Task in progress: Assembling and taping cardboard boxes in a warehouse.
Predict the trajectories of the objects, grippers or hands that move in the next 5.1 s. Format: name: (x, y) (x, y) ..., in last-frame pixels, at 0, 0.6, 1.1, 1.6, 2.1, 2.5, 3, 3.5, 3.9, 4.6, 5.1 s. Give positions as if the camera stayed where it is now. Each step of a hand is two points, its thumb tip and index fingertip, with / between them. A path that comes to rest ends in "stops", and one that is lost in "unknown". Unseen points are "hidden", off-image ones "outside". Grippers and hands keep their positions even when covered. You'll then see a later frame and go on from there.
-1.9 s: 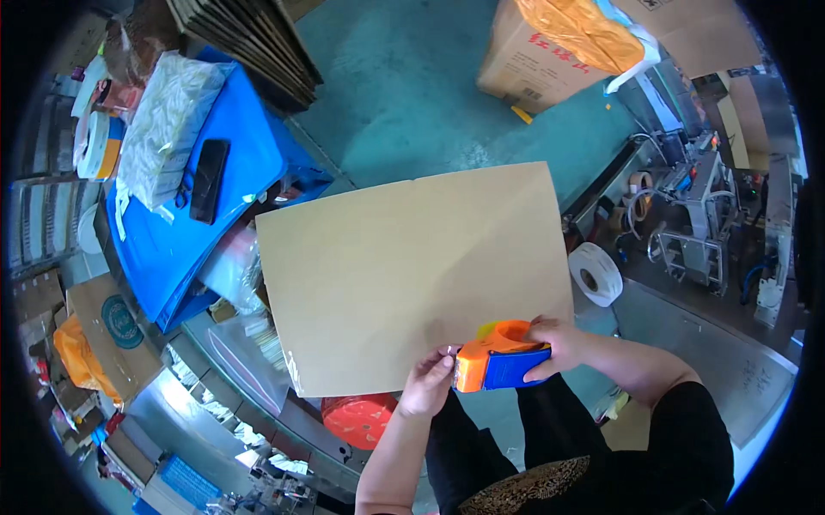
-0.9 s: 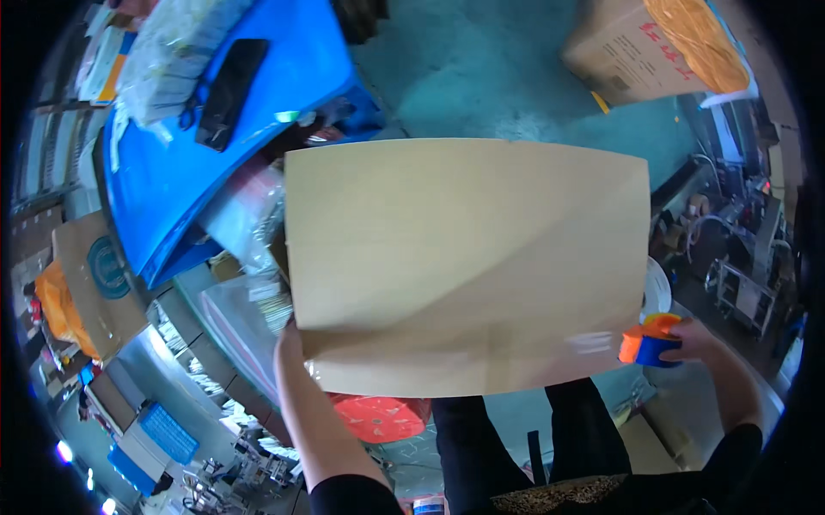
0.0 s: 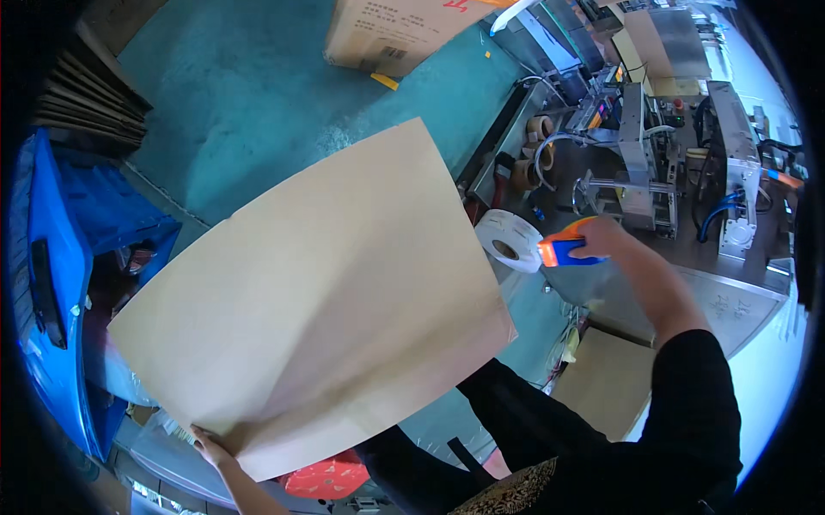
orange and blue tape dispenser: (570, 246) (622, 288) (702, 370) (687, 437) hidden outside (329, 472) (601, 131) (510, 166) hidden hidden
brown cardboard box: (322, 303) (390, 258) (517, 167) (483, 287) (302, 377) (270, 367) (268, 343) (284, 328) (291, 327) (298, 328) (315, 323)
left hand: (193, 422)/(203, 428) (203, 402)/(215, 391) (423, 341)/(440, 302) (568, 488)/(487, 470) (327, 504)/(265, 496) (254, 495)/(247, 478) (231, 483)/(238, 479) (223, 488)/(230, 482) (228, 500)/(237, 496) outside/(228, 502) (234, 503)/outside
right hand: (578, 257)/(585, 239) (666, 300)/(660, 279) (713, 407)/(718, 353) (697, 455)/(710, 393) unknown

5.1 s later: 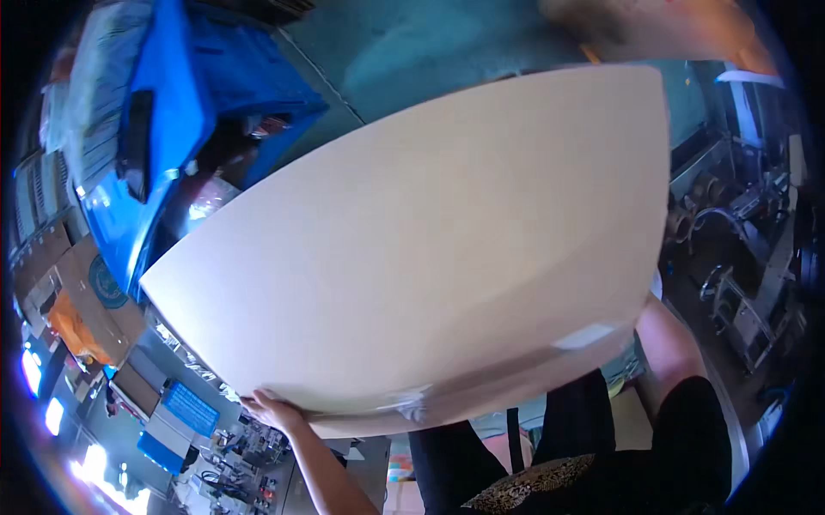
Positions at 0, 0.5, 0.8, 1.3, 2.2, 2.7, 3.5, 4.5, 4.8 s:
orange and blue tape dispenser: hidden hidden hidden hidden (539, 466) (603, 404) hidden hidden hidden
brown cardboard box: (425, 257) (491, 285) (435, 371) (405, 499) (465, 481) hidden hidden hidden hidden
left hand: (253, 390)/(238, 396) (296, 424)/(286, 418) (370, 491)/(372, 476) outside/(478, 511) (455, 482)/(462, 462) (340, 468)/(347, 450) (145, 299)/(148, 277) (112, 2)/(126, 16) unknown

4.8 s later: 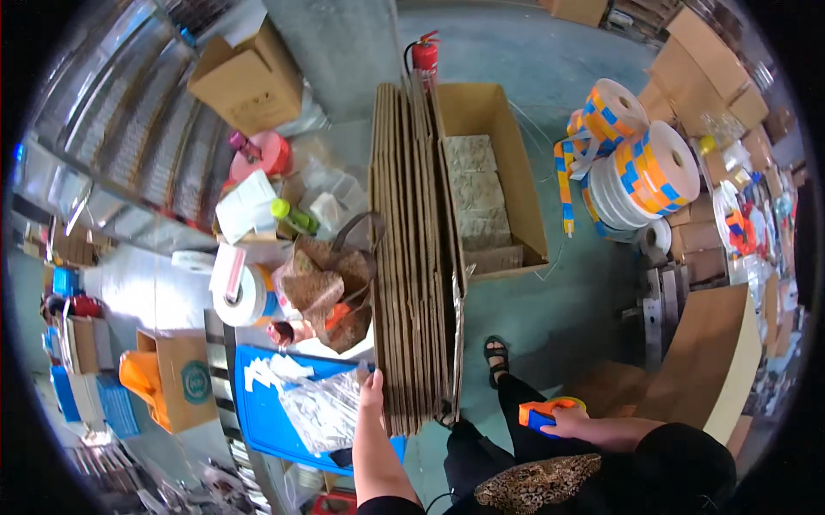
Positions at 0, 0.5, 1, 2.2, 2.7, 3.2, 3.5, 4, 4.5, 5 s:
orange and blue tape dispenser: (549, 416) (540, 424) (515, 454) outside outside outside outside (537, 508) outside outside
brown cardboard box: (378, 264) (384, 337) (384, 425) outside outside outside outside outside outside outside
left hand: (378, 370)/(380, 370) (384, 417)/(379, 418) (374, 462)/(369, 462) outside unknown
right hand: (544, 430)/(559, 414) (536, 437)/(551, 422) (510, 472)/(513, 448) outside outside (581, 507)/(577, 505) outside (534, 505)/(537, 503) outside outside/(496, 506)

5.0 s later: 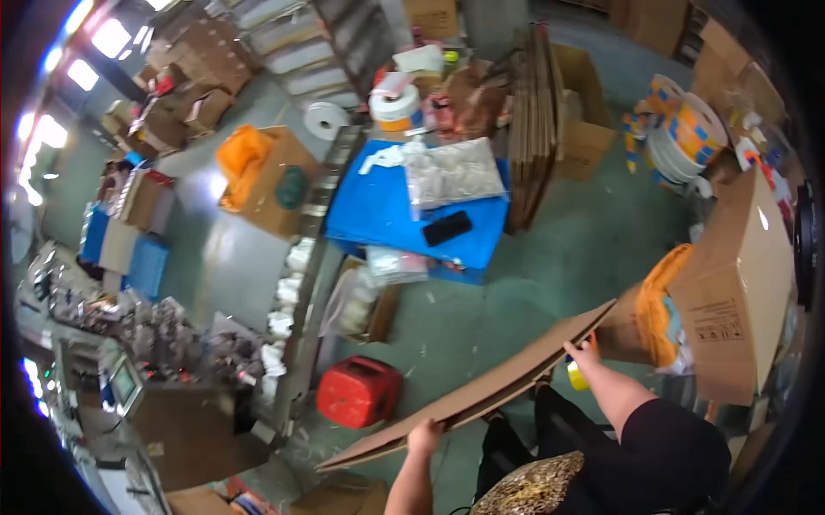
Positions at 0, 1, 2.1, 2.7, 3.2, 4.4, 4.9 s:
orange and blue tape dispenser: (580, 367) (625, 323) (588, 331) (594, 377) (579, 381) (512, 392) (503, 378)
brown cardboard box: (477, 390) (475, 385) (481, 387) (488, 359) (521, 362) (514, 370) (527, 362)
left hand: (444, 425)/(436, 424) (355, 442)/(354, 444) (424, 483)/(432, 459) (422, 412)/(416, 405) (446, 374)/(447, 346) (462, 403)/(471, 390) (481, 351)/(484, 354)
right hand: (569, 345)/(580, 342) (616, 354)/(623, 339) (572, 348)/(573, 343) (575, 388)/(584, 378) (555, 390)/(561, 378) (508, 410)/(522, 392) (505, 392)/(511, 383)

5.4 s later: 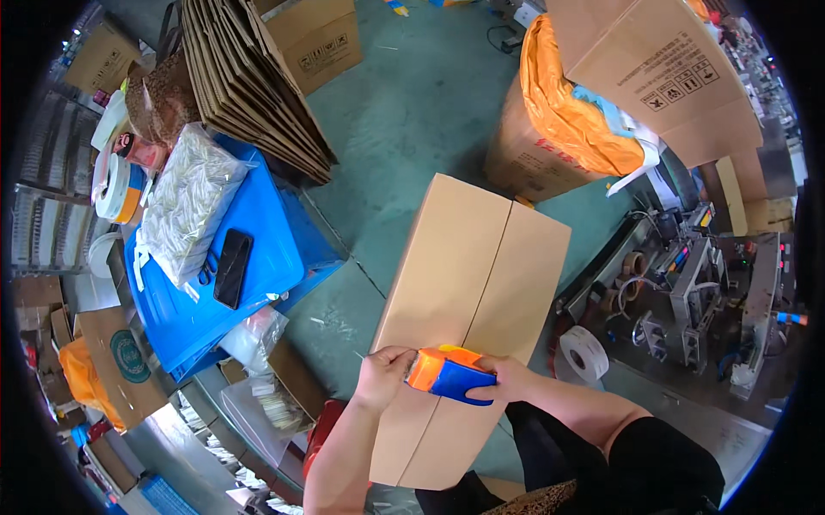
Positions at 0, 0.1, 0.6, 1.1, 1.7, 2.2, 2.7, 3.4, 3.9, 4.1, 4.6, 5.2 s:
orange and blue tape dispenser: (451, 373) (457, 374) (474, 378) (477, 368) (476, 375) (603, 395) (573, 369) (529, 329) (536, 380) (508, 443) (443, 509) (523, 491)
brown cardboard box: (464, 328) (464, 328) (473, 320) (467, 328) (466, 331) (465, 334) (454, 325) (437, 313) (425, 310) (424, 316) (417, 363) (417, 363)
left hand: (413, 355)/(417, 354) (367, 337)/(370, 336) (386, 333)/(375, 329) (421, 418)/(403, 377) unknown
right hand: (472, 396)/(472, 369) (480, 397)/(478, 370) (491, 401)/(498, 377) (488, 385)/(500, 367) (485, 394)/(500, 376) (602, 403)/(613, 390) (526, 372)/(522, 351) (503, 325)/(509, 315) (543, 387)/(547, 386) (522, 465)/(529, 439) outside/(469, 505) (536, 512)/(542, 492)

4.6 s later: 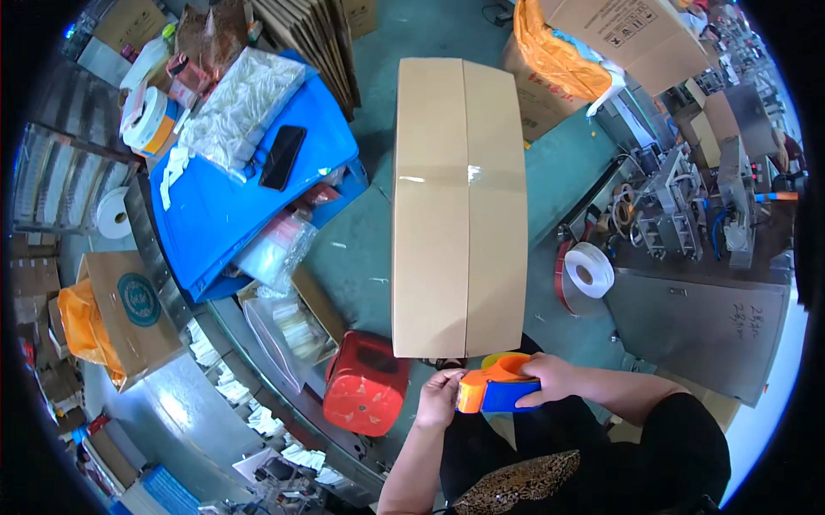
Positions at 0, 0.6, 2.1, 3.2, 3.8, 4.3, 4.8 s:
orange and blue tape dispenser: (498, 385) (558, 371) (579, 348) (604, 325) (546, 324) (575, 267) (483, 231)
brown cardboard box: (460, 206) (460, 206) (460, 206) (478, 207) (466, 215) stops
left hand: (459, 375)/(464, 369) (345, 342)/(347, 343) (369, 319)/(352, 315) (479, 361)/(480, 322) (473, 362)/(478, 323) (466, 358)/(481, 321) (454, 359)/(457, 322)
right hand: (522, 404)/(523, 379) (586, 393)/(588, 369) (606, 381)/(604, 356) (601, 344)/(610, 336) (530, 335)/(533, 335) (572, 295)/(579, 292) (519, 350)/(516, 320)

